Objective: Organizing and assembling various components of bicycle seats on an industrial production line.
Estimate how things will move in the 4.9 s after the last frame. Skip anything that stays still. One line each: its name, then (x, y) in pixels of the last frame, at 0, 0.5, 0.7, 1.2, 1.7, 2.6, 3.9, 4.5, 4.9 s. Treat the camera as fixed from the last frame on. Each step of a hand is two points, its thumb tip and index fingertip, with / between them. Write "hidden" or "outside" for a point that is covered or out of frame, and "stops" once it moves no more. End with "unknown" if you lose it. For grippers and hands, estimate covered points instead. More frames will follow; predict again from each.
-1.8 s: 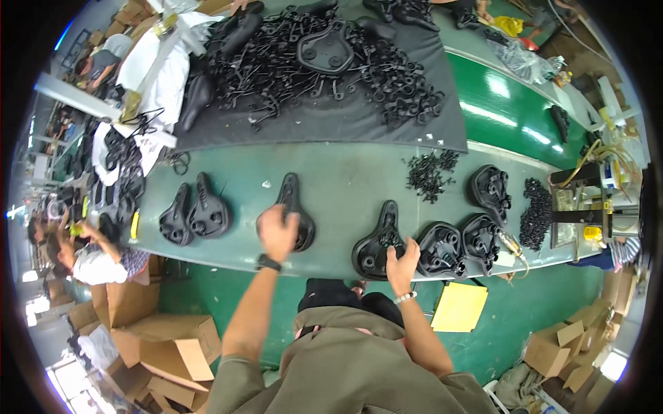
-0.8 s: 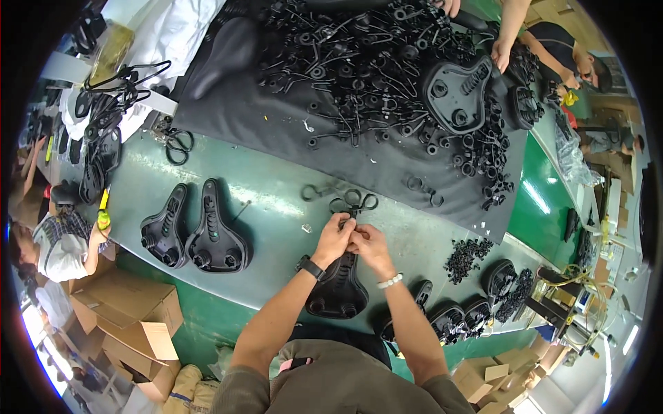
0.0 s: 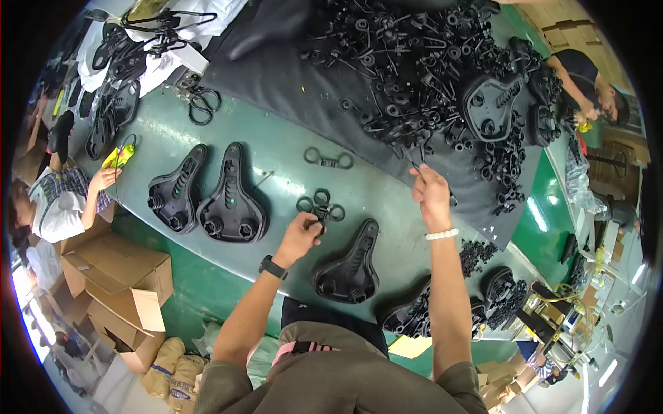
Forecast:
black bicycle saddle: (350, 269) (350, 269) (350, 269) (350, 269) (350, 269) (351, 252) (440, 244) stops
black bicycle saddle with rails: hidden hidden hidden hidden (209, 169) (209, 169) (296, 187) (349, 257) (341, 268)
black double-ring bracket: (319, 210) (317, 227) (311, 228) (311, 228) (314, 227) hidden hidden hidden hidden
black double-ring bracket: (321, 208) (379, 181) stops
black saddle rail with clamp: (412, 153) (419, 243) (410, 253) (410, 242) (387, 277) (350, 255) (448, 242) (454, 244) (454, 244)
left hand: (317, 223)/(315, 215) (308, 241)/(303, 225) (299, 242)/(293, 228) (301, 239)/(292, 222) (303, 243)/(297, 219) (341, 273)/(331, 247) (298, 174)/(274, 152) (365, 254)/(361, 235) (324, 262)/(321, 248)
right hand: (424, 163)/(412, 172) (449, 254)/(451, 264) (438, 240)/(437, 243) (405, 268)/(410, 264) (388, 299)/(385, 303) (348, 271)/(372, 253) (455, 245)/(475, 245) (381, 207)/(386, 209) (368, 246)/(362, 248)

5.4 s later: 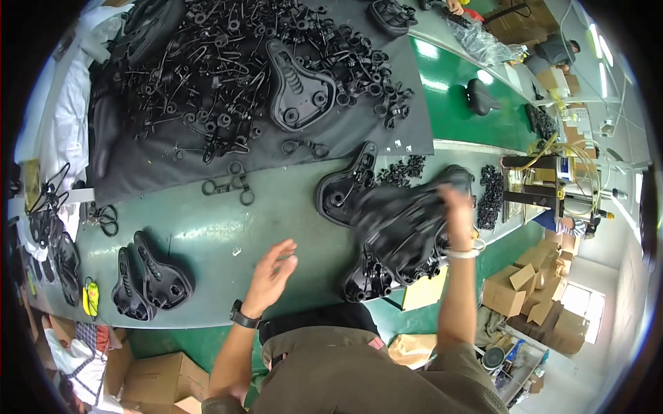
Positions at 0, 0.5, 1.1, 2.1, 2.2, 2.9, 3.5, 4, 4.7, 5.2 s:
black bicycle saddle with rails: (404, 217) (457, 133) (501, 137) stops
black bicycle saddle: (162, 277) (162, 277) (162, 277) (240, 261) (244, 260) (253, 260) stops
black double-ring bracket: (241, 183) (241, 183) (254, 184) (282, 222) (278, 227) (261, 264) (249, 293) (249, 289) (253, 286) (256, 285)
black saddle rail with clamp: hidden hidden hidden hidden hidden hidden (277, 202) (298, 213) (244, 251) (249, 256)
black saddle rail with clamp: hidden hidden hidden hidden hidden hidden (285, 160) (302, 175) stops
left hand: (292, 258)/(292, 247) (265, 255)/(255, 251) (258, 186)/(243, 173) (227, 266)/(209, 265) (233, 265)/(215, 263) (255, 302)/(250, 285) (255, 299)/(248, 282) (254, 295)/(245, 279) (255, 291)/(246, 276) (258, 292)/(242, 270)
right hand: (438, 193)/(432, 188) (472, 125)/(464, 122) (321, 81)/(328, 64) (287, 242)/(284, 232) (290, 242)/(288, 232) (243, 235)/(242, 206) (299, 190)/(294, 188) (310, 234)/(317, 221) (260, 249)/(272, 254) (265, 260)/(273, 244)

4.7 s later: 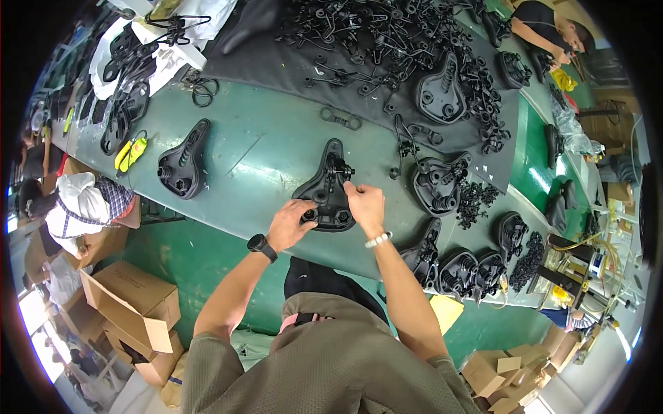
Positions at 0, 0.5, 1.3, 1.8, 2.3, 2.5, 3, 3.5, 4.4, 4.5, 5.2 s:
black bicycle saddle: (327, 194) (325, 191) (326, 192) (331, 185) (326, 180) (317, 188) (415, 212) (410, 210) stops
black bicycle saddle: (183, 166) (183, 166) (183, 166) (183, 166) (183, 166) (183, 166) (183, 166) (183, 166) (284, 179) (276, 175) (283, 183)
black double-ring bracket: (341, 118) (341, 118) (341, 118) (341, 118) (341, 118) (341, 118) (341, 118) (341, 118) (332, 121) (301, 135) (252, 164)
black saddle rail with clamp: (338, 174) (328, 188) (334, 168) (333, 183) (327, 179) (320, 183) (424, 214) (421, 207) stops
left hand: (312, 224)/(313, 205) (315, 226)/(313, 198) (314, 228)/(313, 208) (327, 214)/(314, 179) (319, 199)/(306, 178) (308, 199)/(291, 183) (393, 217)/(399, 182) (250, 197)/(230, 181) (270, 188)/(251, 168) (278, 175)/(269, 159) (244, 184)/(243, 172)
right hand: (348, 183)/(353, 195) (337, 202)/(350, 193) (342, 176)/(351, 185) (336, 200)/(354, 182) (329, 196)/(345, 181) (318, 199)/(341, 182) (393, 230)/(422, 229) (394, 255)/(410, 248) (327, 134)/(332, 130) (298, 152)/(296, 151) (341, 175)/(348, 162)

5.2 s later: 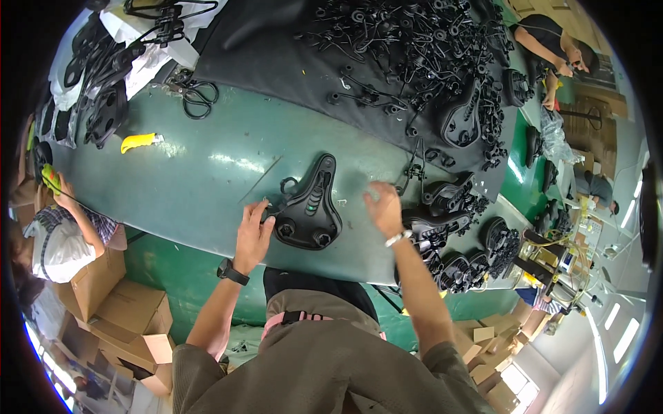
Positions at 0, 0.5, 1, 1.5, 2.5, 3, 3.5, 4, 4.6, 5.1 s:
black bicycle saddle: (310, 210) (310, 210) (306, 209) (310, 207) (310, 208) (311, 198) (310, 197) (300, 192) (366, 240) (366, 255)
black double-ring bracket: (280, 197) (273, 229) (306, 240) (309, 240) (308, 239) (308, 236) hidden hidden hidden hidden
black saddle rail with clamp: (414, 171) (425, 169) (370, 177) (365, 177) (340, 195) (318, 203) (317, 203) (312, 194) (378, 251) (384, 260)
left hand: (270, 217)/(264, 201) (279, 240)/(274, 226) (283, 241)/(293, 222) (288, 242)/(296, 226) (288, 240)/(298, 223) (295, 239)/(292, 205) (303, 221)/(290, 193) (298, 205)/(275, 179) (364, 253)/(342, 231) (392, 190)/(378, 187)
right hand: (364, 197)/(370, 183) (399, 175)/(424, 168) (382, 188)/(382, 166) (324, 233)/(326, 227) (348, 201)/(351, 216) (323, 213)/(337, 199) (314, 216)/(337, 198) (308, 211)/(338, 195) (375, 265)/(398, 262) (379, 283)/(392, 276)

